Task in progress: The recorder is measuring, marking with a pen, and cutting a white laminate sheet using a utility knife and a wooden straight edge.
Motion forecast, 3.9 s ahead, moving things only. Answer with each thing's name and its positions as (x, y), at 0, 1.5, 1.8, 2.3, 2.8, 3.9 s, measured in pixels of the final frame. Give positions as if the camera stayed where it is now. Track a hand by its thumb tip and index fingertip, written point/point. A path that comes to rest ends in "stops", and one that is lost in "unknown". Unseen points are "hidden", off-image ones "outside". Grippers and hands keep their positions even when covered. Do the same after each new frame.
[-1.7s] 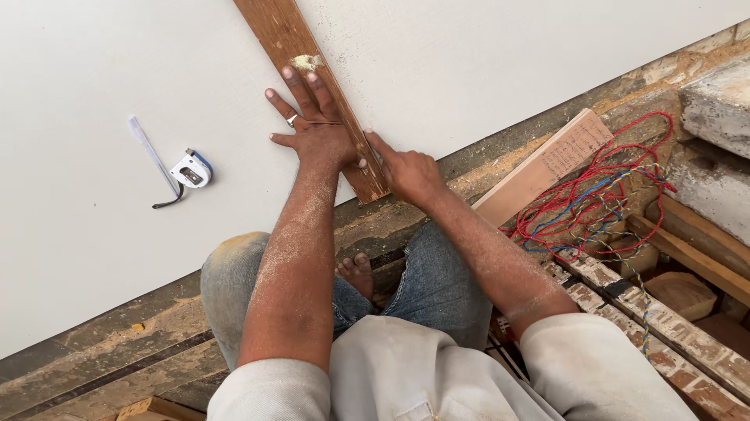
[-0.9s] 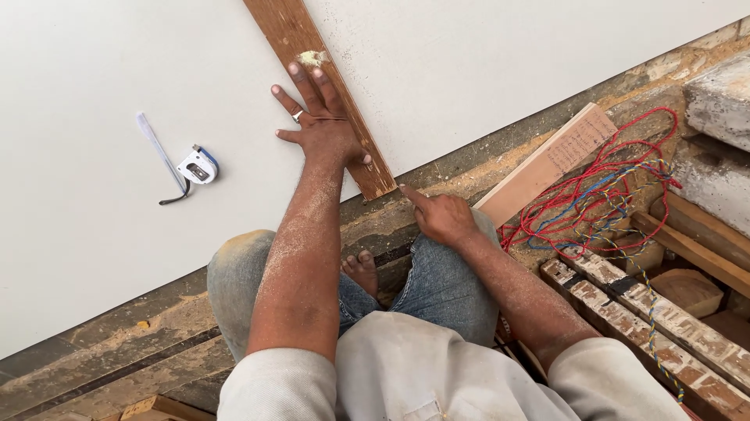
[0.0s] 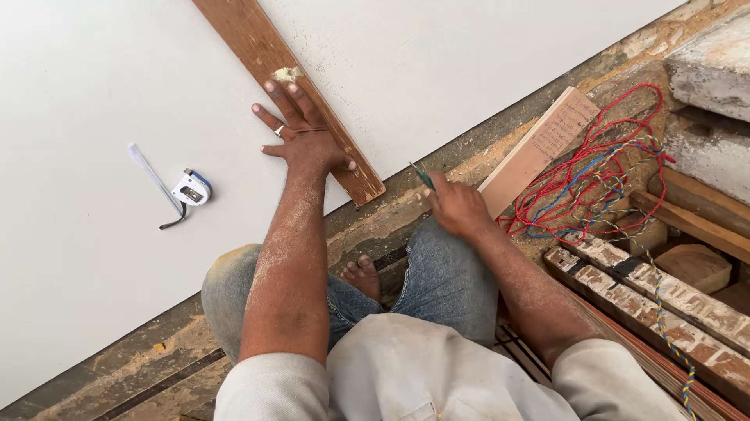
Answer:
long wooden straight edge: (270, 56) outside outside outside outside (259, 6)
green utility knife: (422, 177) (459, 162) stops
smaller white laminate sheet: (457, 64) outside outside outside outside outside
left hand: (354, 163)/(292, 86) (357, 155)/(298, 85) (355, 156)/(299, 85) (356, 154)/(300, 80) (359, 147)/(298, 73) (337, 171)/(315, 84)
right hand: (426, 198)/(424, 175) (577, 100)/(595, 88) (553, 191)/(581, 155) (619, 69)/(629, 44) (563, 29)/(576, 23) (348, 194)/(375, 147)

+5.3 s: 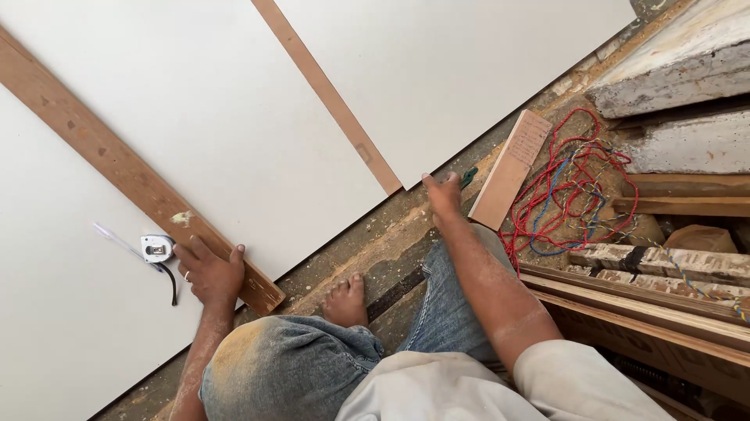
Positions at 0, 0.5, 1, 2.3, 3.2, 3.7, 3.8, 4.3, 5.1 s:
long wooden straight edge: (111, 158) (130, 166) (130, 166) (124, 247) (129, 225) (97, 175) (88, 167) (91, 182) (109, 143)
white and blue tape measure: (157, 248) (157, 248) (157, 248) (157, 248) (157, 248) (157, 248) (157, 248) (157, 248) (103, 269)
smaller white laminate sheet: (445, 64) (463, 47) (427, 61) (401, 92) (310, 107) (245, 90) (246, 80) (234, 113) (234, 113)
left hand: (242, 251)/(191, 238) (266, 233)/(233, 221) (323, 117)/(324, 128) (195, 340)/(170, 339) (176, 287)/(144, 291) (203, 271)/(165, 280) (204, 271)/(167, 281) (219, 279)/(174, 287) (163, 270)/(124, 250)
right hand: (424, 176)/(449, 171) (470, 161)/(469, 159) (480, 232)/(473, 218) (488, 252)/(519, 210) (463, 177)/(466, 128) (391, 47)/outside (401, 31)/outside (394, 128)/(397, 111) (366, 184)/(372, 178)

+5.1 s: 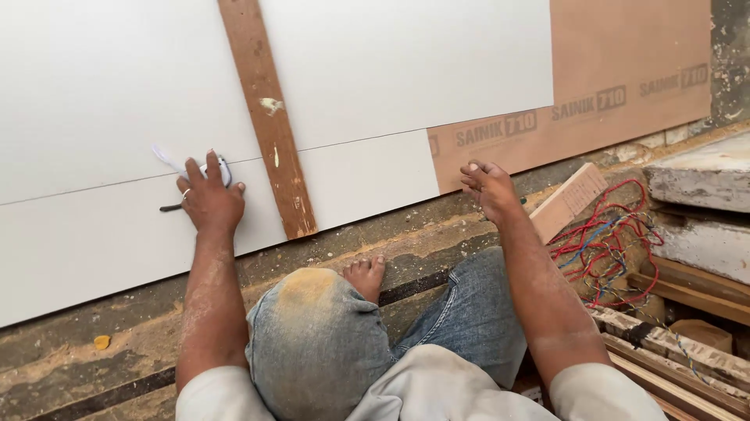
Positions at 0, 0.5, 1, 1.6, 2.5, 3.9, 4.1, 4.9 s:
white and blue tape measure: (214, 172) (225, 169) (321, 189) (325, 182) (324, 180) (225, 184) (314, 196) (373, 224)
clear ballpoint pen: (168, 160) (168, 160) (168, 160) (168, 160) (168, 160) (234, 165) (339, 167) (420, 215)
smaller white laminate sheet: (340, 64) (340, 64) (314, 31) (323, 36) (384, 39) (479, 71) stops
left hand: (243, 188)/(210, 154) (241, 182)/(213, 161) (329, 202)/(325, 176) (332, 199)/(325, 167) (330, 198)/(324, 166) (363, 225)/(361, 221) (338, 194)/(335, 198) (390, 221)/(385, 224)
right hand: (472, 166)/(471, 162) (502, 92)/(492, 96) (530, 90)/(561, 85) (515, 102)/(529, 99) (622, 66)/(628, 62) (486, 250)/(501, 237) (473, 249)/(490, 228) (424, 233)/(428, 218)

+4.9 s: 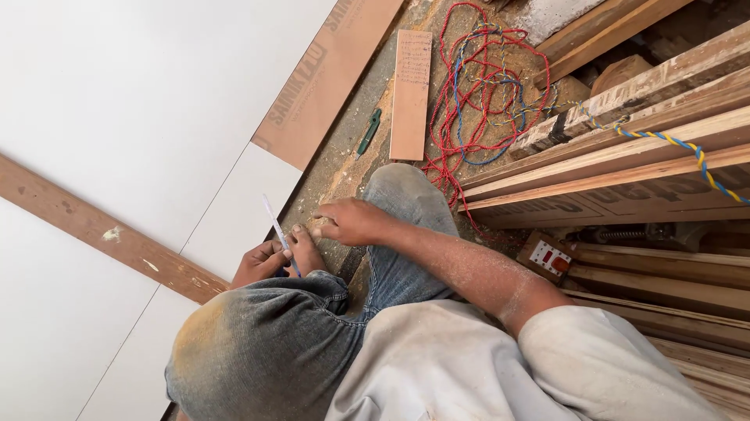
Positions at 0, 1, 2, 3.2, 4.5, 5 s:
white and blue tape measure: (279, 264) (294, 250) (228, 286) (200, 274) (188, 315) (191, 313)
clear ballpoint pen: (280, 234) (317, 233) (318, 168) (326, 160) (262, 133) (260, 134)
left hand: (289, 249)/(290, 254) (303, 249)/(293, 238) (237, 278)/(236, 281) (204, 265)/(203, 269) (195, 305)/(191, 311) (197, 304)/(192, 310)
right hand: (315, 234)/(316, 215) (316, 246)/(312, 226) (299, 173)/(305, 171) (330, 163)/(328, 157) (275, 144)/(272, 142) (273, 144)/(270, 142)

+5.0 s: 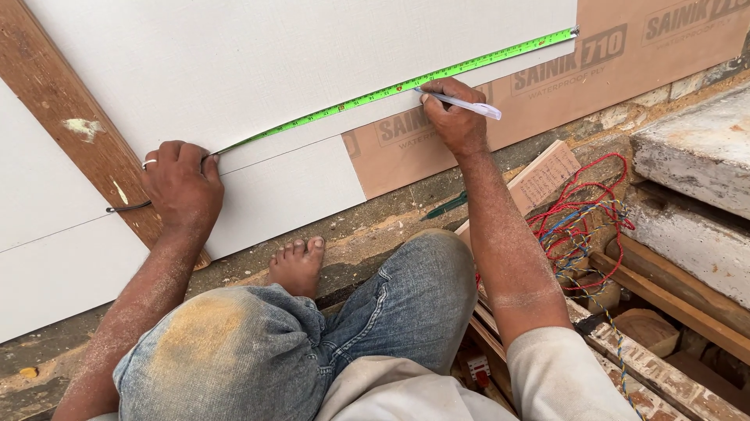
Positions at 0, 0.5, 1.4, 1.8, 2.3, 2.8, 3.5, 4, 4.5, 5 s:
clear ballpoint pen: (459, 103) (470, 95) outside outside outside outside hidden hidden hidden hidden
left hand: (211, 159)/(202, 161) (210, 159)/(201, 160) outside outside outside outside outside outside outside outside
right hand: (427, 97)/(424, 90) (434, 97)/(428, 92) outside outside (375, 18)/outside (366, 26)/outside outside outside outside outside

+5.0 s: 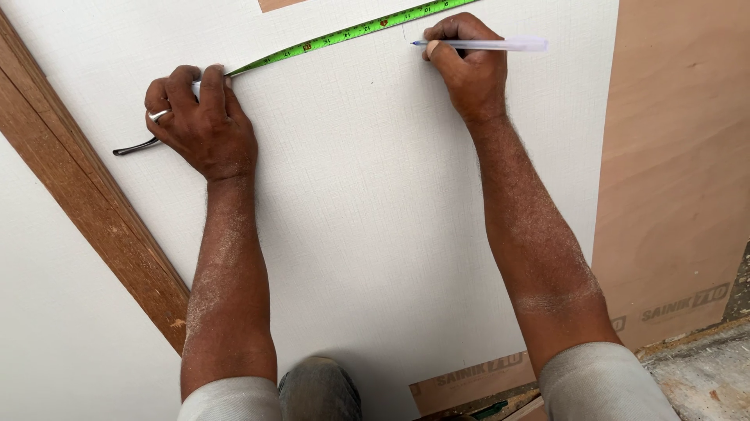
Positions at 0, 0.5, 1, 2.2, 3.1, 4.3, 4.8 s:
long wooden straight edge: (82, 187) (82, 187) (82, 187) (128, 216) (427, 196) (397, 174) (399, 170)
green utility knife: hidden hidden hidden (514, 352) (519, 350) (481, 345) (484, 355)
white and blue tape measure: (199, 89) (267, 122) (368, 349) outside stops
clear ballpoint pen: (480, 44) (458, 311) (486, 344) outside stops
left hand: (218, 83)/(220, 76) (207, 79)/(209, 69) (252, 134)/(243, 127) (242, 362)/(189, 356) (508, 271)/(447, 254) (428, 228)/(406, 197) (435, 238)/(418, 198)
right hand: (434, 45)/(430, 37) (437, 291)/(445, 279) (441, 289)/(449, 277) (515, 356)/(521, 355) (521, 345)/(531, 348) (464, 354)/(494, 341) (465, 363)/(495, 350)

